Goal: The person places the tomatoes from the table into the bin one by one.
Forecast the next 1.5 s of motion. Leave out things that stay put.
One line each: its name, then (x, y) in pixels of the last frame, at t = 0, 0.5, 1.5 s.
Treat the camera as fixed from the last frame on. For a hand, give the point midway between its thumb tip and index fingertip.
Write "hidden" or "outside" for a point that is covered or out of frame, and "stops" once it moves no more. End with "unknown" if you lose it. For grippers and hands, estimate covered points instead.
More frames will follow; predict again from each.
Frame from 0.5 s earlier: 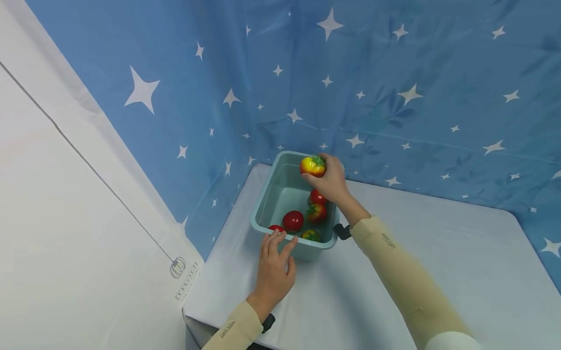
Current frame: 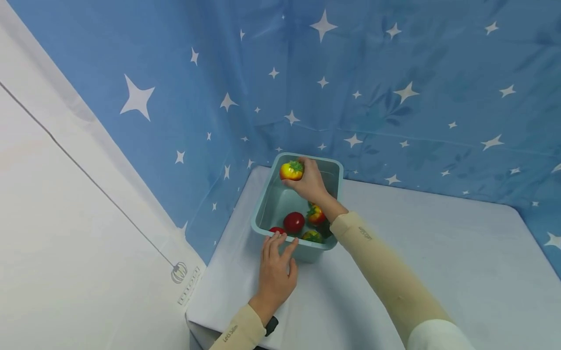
red and yellow tomato with green stem: (292, 171) (283, 215) (283, 215)
right hand: (295, 169) (290, 170) (350, 171)

